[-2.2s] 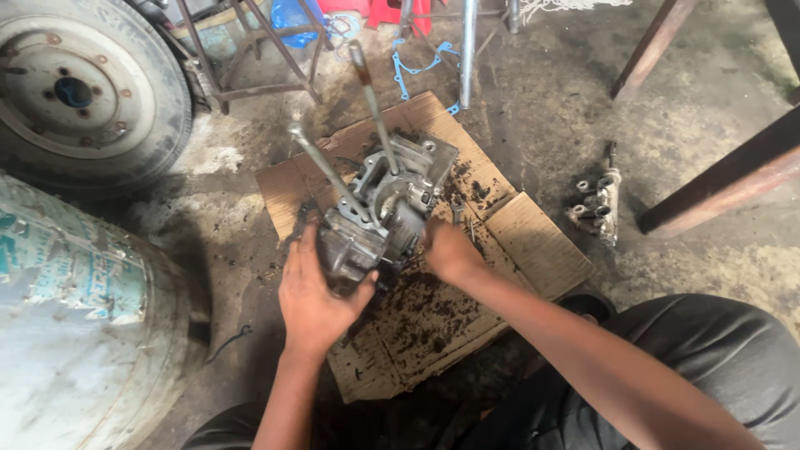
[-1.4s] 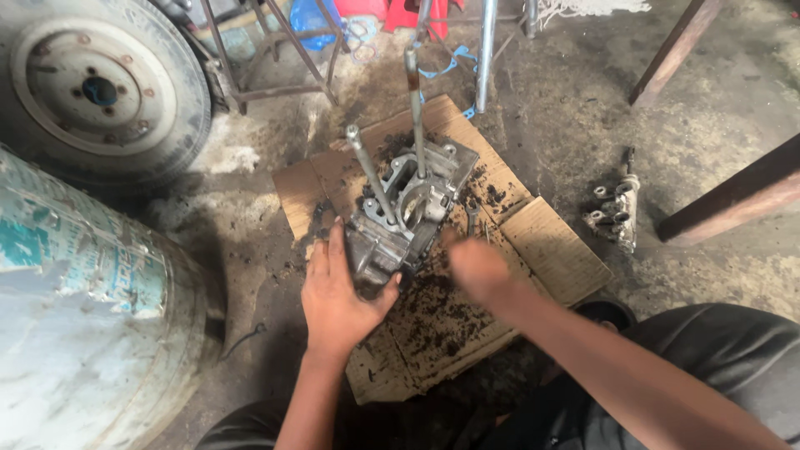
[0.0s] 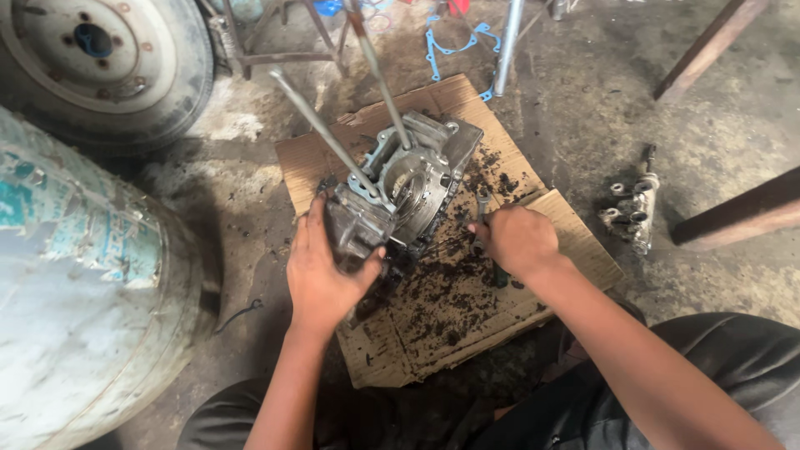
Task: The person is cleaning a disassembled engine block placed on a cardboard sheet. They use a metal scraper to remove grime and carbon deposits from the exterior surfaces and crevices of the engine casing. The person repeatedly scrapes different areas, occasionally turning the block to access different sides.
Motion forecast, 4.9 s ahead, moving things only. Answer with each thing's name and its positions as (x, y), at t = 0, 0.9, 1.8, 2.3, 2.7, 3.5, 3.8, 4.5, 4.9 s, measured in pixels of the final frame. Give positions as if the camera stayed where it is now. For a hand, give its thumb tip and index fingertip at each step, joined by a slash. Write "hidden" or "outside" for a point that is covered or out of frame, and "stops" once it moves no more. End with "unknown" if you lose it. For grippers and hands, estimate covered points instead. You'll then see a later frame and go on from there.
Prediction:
metal engine casing with two long studs: (400, 200) (388, 198) (384, 199) (385, 197) (384, 200) (384, 196) (383, 194) (383, 198) (384, 191)
flat serrated metal scraper blade: hidden (416, 248) (408, 276) (417, 259) (405, 279) (410, 272) (406, 277) (408, 266) (392, 292)
left hand: (377, 251)/(314, 195) (373, 238)/(308, 184) (369, 239)/(308, 185) (367, 236)/(304, 184) (368, 239)/(303, 186) (367, 237)/(302, 185) stops
right hand: (468, 232)/(507, 251) (442, 264)/(440, 250) (434, 289)/(434, 283) (435, 285)/(437, 279) (419, 301)/(423, 296) (436, 288)/(438, 285) (439, 298)/(432, 284) (426, 283)/(430, 274) (410, 312)/(415, 304)

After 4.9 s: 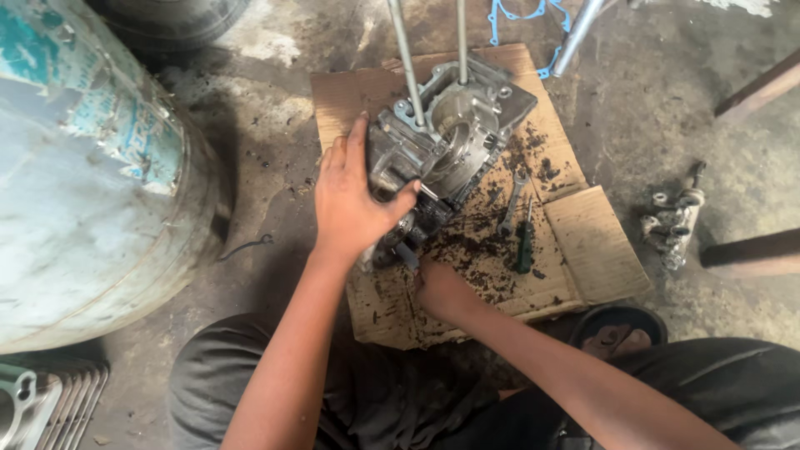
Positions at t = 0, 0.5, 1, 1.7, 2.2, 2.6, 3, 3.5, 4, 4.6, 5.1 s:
flat serrated metal scraper blade: (409, 257) (421, 252) (407, 256) (412, 260) (413, 253) (403, 261) (401, 260) (429, 242) (457, 237) (500, 245) (502, 225)
right hand: (423, 281)/(429, 275) (432, 264)/(438, 260) (413, 271)/(413, 272) (426, 273)/(423, 279) (425, 260)/(424, 268) (409, 271)/(419, 285) (431, 277)/(420, 264) (445, 267)/(450, 267) (468, 243)/(478, 268) (518, 262)/(531, 270) (502, 239)/(506, 268)

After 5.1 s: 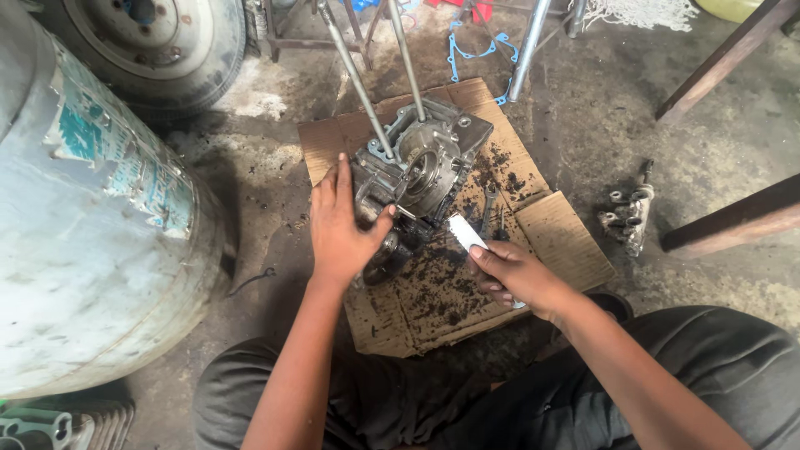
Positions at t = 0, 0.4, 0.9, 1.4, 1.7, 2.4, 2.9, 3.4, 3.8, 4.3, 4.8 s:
metal engine casing with two long studs: (412, 179) (417, 178) (419, 184) (416, 185) (415, 180) (404, 177) (403, 177) (391, 183) (356, 210) (356, 207) (356, 199)
flat serrated metal scraper blade: (470, 238) (466, 239) (470, 231) (467, 231) (469, 228) (468, 231) (463, 236) (460, 239) (467, 236) (478, 234) (453, 253)
left hand: (391, 209)/(337, 151) (391, 216)/(332, 153) (391, 223)/(336, 160) (385, 205)/(341, 170) (385, 204)/(339, 171) (383, 202)/(325, 163) (383, 221)/(325, 190) (402, 263)/(335, 257) (354, 271)/(296, 280) (338, 259)/(325, 289) (428, 279)/(431, 260)
right hand: (471, 249)/(478, 275) (476, 239)/(473, 274) (476, 235)/(473, 269) (472, 237)/(471, 269) (474, 236)/(472, 266) (473, 240)/(472, 264) (468, 249)/(469, 273) (461, 251)/(465, 269) (472, 253)/(470, 268) (480, 248)/(476, 261) (458, 259)/(455, 282)

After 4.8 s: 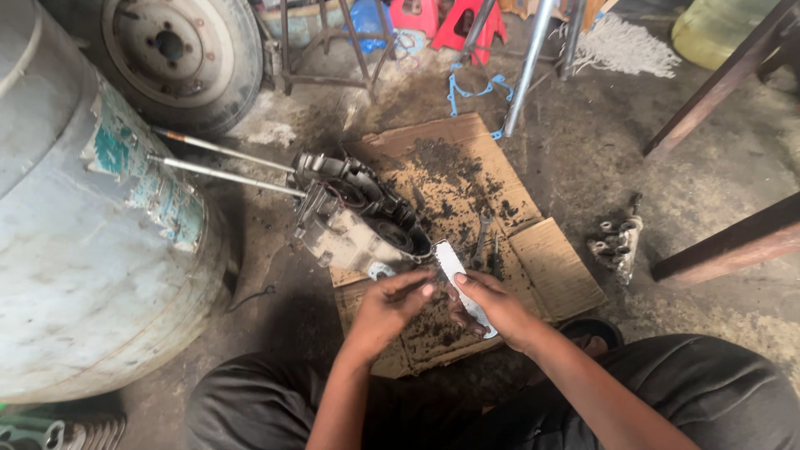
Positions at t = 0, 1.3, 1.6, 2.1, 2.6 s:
flat serrated metal scraper blade: (454, 270) (443, 296) (476, 257) (490, 241) (498, 239)
left hand: (430, 292)/(434, 276) (420, 286)/(419, 277) (401, 327)/(397, 323) (385, 311)/(376, 304) (405, 305)/(394, 269)
right hand: (459, 276)/(455, 298) (435, 329)/(437, 310) (471, 294)/(468, 285) (479, 269)/(489, 272) (486, 262)/(492, 266)

